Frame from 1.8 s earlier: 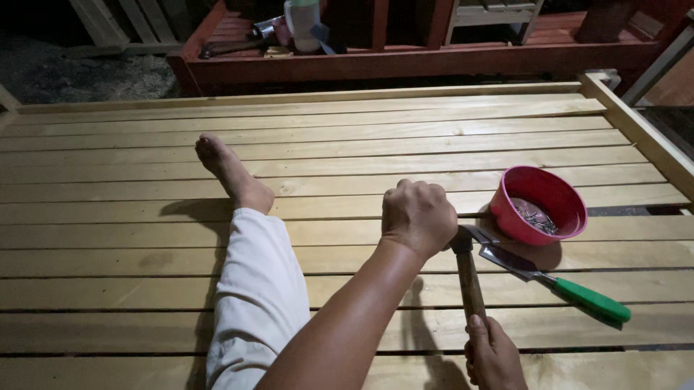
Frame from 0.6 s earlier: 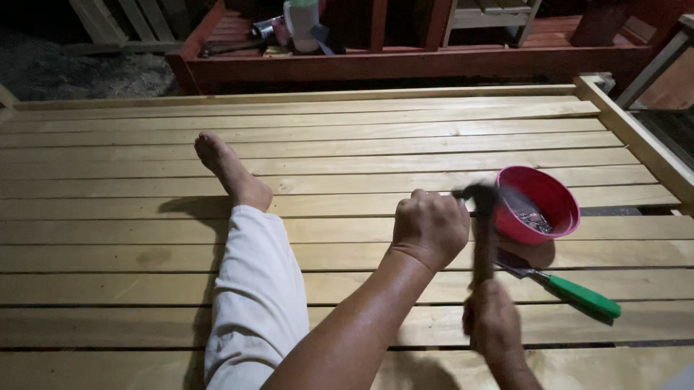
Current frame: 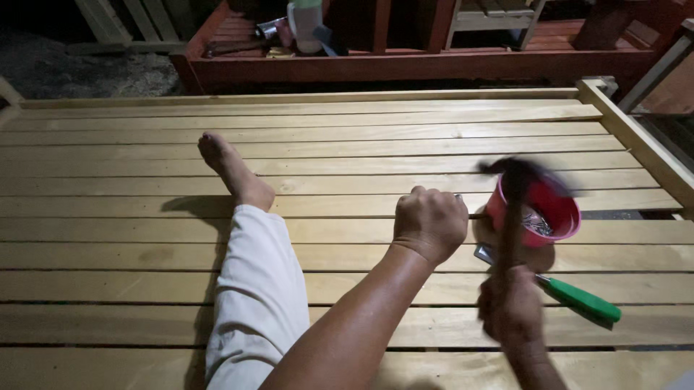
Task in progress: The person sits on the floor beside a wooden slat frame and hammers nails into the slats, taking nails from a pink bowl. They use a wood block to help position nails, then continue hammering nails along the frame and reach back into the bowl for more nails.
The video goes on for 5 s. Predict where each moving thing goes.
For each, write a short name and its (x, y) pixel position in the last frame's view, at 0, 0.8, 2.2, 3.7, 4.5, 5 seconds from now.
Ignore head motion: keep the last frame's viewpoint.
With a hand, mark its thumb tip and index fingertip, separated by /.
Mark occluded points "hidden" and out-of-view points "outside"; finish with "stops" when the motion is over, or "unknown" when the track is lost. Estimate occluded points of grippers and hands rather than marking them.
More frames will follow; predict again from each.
claw hammer with wooden handle: (511, 230) (540, 212) (472, 295) (440, 283) (447, 284) (491, 285)
short wood block: (459, 199) (458, 199) (398, 245) hidden (449, 208) (423, 234)
left hand: (459, 200)/(446, 219) (457, 199)/(444, 219) (403, 226)/(404, 204) (439, 227)/(436, 221) (443, 213)/(441, 198) (446, 214)/(441, 199)
right hand: (516, 267)/(493, 277) (518, 264)/(499, 267) (487, 304)/(466, 330) (433, 304)/(426, 325) (450, 305)/(439, 321) (510, 315)/(505, 332)

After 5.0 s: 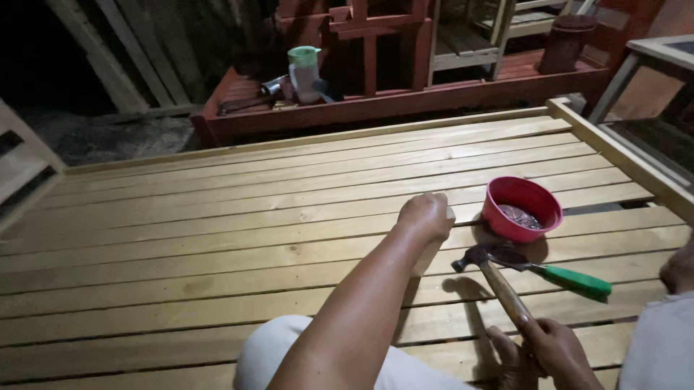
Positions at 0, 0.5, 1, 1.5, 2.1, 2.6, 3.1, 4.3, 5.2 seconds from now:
claw hammer with wooden handle: (502, 289) (458, 261) (465, 282) (457, 288) (442, 278) (446, 278) (459, 277) (465, 223) (492, 185)
short wood block: (432, 245) (432, 252) (442, 242) (438, 252) (414, 251) (408, 216) (419, 227) stops
left hand: (449, 224)/(443, 212) (440, 234)/(434, 219) (448, 223)/(441, 222) (448, 235)/(448, 226) (421, 229)/(421, 216) (416, 202)/(415, 184) (426, 216)/(428, 197) (418, 208)/(400, 190) (423, 217)/(398, 181)
right hand: (524, 316)/(523, 333) (464, 274)/(458, 289) (451, 296)/(450, 316) (445, 304)/(449, 319) (436, 300)/(430, 316) (441, 301)/(435, 316) (460, 293)/(456, 300) (469, 267)/(479, 262) (487, 232)/(483, 219)

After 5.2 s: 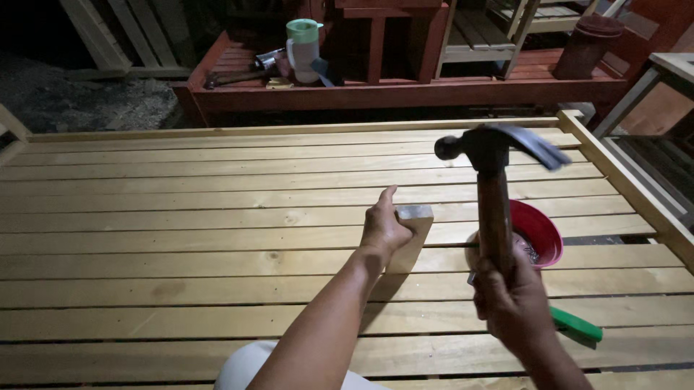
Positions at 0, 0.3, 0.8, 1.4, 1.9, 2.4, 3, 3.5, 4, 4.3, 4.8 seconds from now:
claw hammer with wooden handle: (494, 214) (463, 237) (460, 238) (468, 263) (499, 289) (526, 274) (490, 310) (465, 316) (516, 246) (476, 271) (486, 274)
short wood block: (411, 241) (409, 241) (411, 242) (419, 247) (419, 246) (425, 244) (414, 250) (413, 249) (409, 247) (407, 250) (414, 252)
left hand: (415, 229)/(393, 187) (390, 184)/(405, 202) (390, 187)/(400, 204) (422, 255)/(400, 201) (422, 246)/(397, 190) (426, 244)/(425, 230) (412, 251)/(409, 240) (408, 250)/(406, 241) (406, 250)/(402, 240) (407, 255)/(400, 244) (409, 259)/(401, 253)
right hand: (483, 265)/(481, 249) (463, 274)/(468, 282) (461, 277)/(465, 283) (475, 310)/(478, 306) (509, 347)/(523, 331) (519, 333)/(527, 328) (489, 332)/(477, 348) (461, 333)/(459, 353) (504, 304)/(502, 303) (486, 323)/(492, 308) (495, 328)/(502, 314)

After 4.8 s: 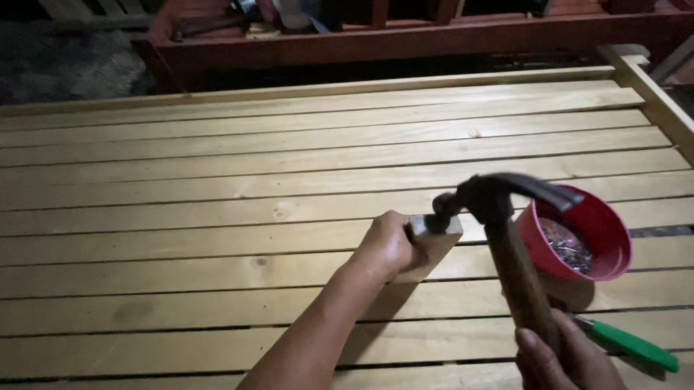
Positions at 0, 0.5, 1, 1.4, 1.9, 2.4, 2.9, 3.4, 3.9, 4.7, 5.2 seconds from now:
claw hammer with wooden handle: (516, 271) (520, 280) (494, 260) (524, 221) (560, 205) (546, 215) (511, 269) (486, 285) (457, 288) (485, 258) (460, 284)
short wood block: (430, 248) (437, 248) (426, 247) (419, 237) (420, 236) (423, 238) (429, 243) (431, 241) (422, 240) (415, 238) (404, 243)
left hand: (425, 257)/(414, 248) (426, 246)/(421, 247) (438, 236)/(434, 230) (423, 231)/(414, 219) (425, 239)/(413, 220) (430, 244)/(418, 223) (431, 245)/(418, 228) (429, 246)/(418, 229) (423, 244)/(413, 225) (418, 241)/(401, 224) (408, 250)/(394, 225)
right hand: (528, 338)/(534, 319) (525, 342)/(532, 317) (495, 310)/(505, 302) (516, 280)/(517, 261) (542, 271)/(540, 255) (539, 286)/(533, 262) (504, 303)/(507, 314) (487, 315)/(492, 324) (462, 318)/(469, 324) (485, 294)/(490, 305) (464, 315)/(473, 318)

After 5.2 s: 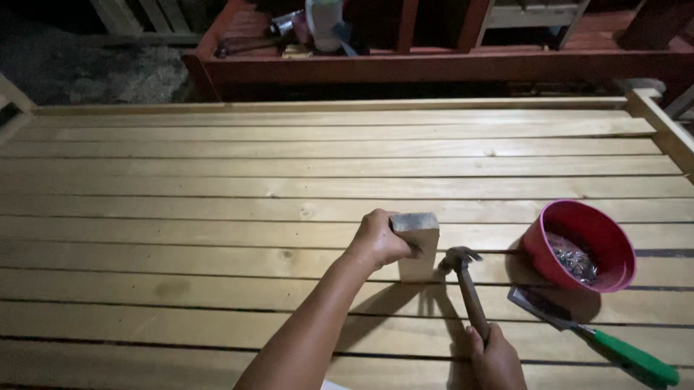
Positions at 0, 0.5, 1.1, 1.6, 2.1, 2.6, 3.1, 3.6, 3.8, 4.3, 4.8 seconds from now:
claw hammer with wooden handle: (471, 298) (472, 305) (472, 306) (538, 230) (550, 219) (512, 245) (493, 259) (508, 227) (512, 207) (490, 210) (530, 204)
short wood block: (419, 248) (434, 219) (421, 220) (432, 219) (430, 221) (422, 223) (419, 190) (418, 196) (425, 196) stops
left hand: (422, 254)/(410, 231) (438, 226)/(429, 207) (425, 223)/(415, 207) (430, 220)/(422, 207) (434, 225)/(421, 208) (424, 227)/(412, 210) (424, 198)/(413, 178) (422, 201)/(411, 184) (428, 204)/(418, 187) stops
right hand: (473, 328)/(482, 332) (473, 337)/(483, 344) (474, 336)/(480, 342) (524, 278)/(512, 264) (540, 265)/(530, 252) (511, 282)/(501, 288) (493, 288)/(487, 301) (510, 267)/(499, 273) (509, 252)/(500, 257) (492, 247)/(489, 263) (521, 252)/(513, 261)

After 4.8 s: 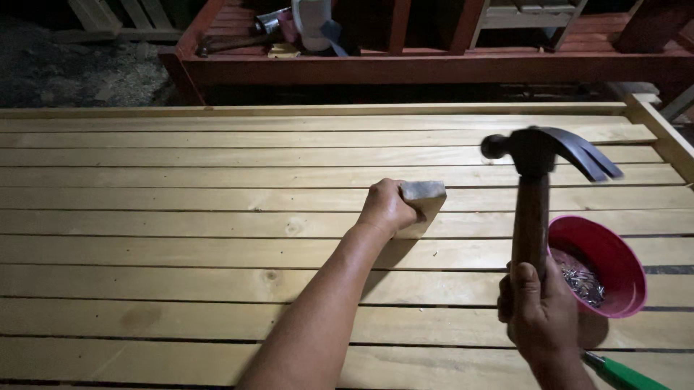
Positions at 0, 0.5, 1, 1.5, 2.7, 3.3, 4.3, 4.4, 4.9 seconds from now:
claw hammer with wooden handle: (531, 219) (502, 233) (489, 245) (470, 279) (460, 287) (463, 286) (451, 288) (455, 291) (447, 269)
short wood block: (423, 209) (422, 209) (423, 209) (423, 210) (425, 195) (401, 218) stops
left hand: (426, 217)/(415, 197) (424, 214)/(413, 198) (424, 215)/(414, 197) (423, 214)/(416, 196) (420, 210)/(432, 195) (384, 262)/(371, 228) (374, 269)/(362, 234) (378, 266)/(367, 231) (377, 235)/(376, 209)
right hand: (522, 271)/(514, 279) (497, 276)/(492, 286) (496, 279)/(490, 295) (482, 306)/(484, 323) (462, 312)/(465, 316) (464, 298)/(461, 312) (443, 310)/(440, 339) (448, 306)/(449, 330) (433, 282)/(436, 297)

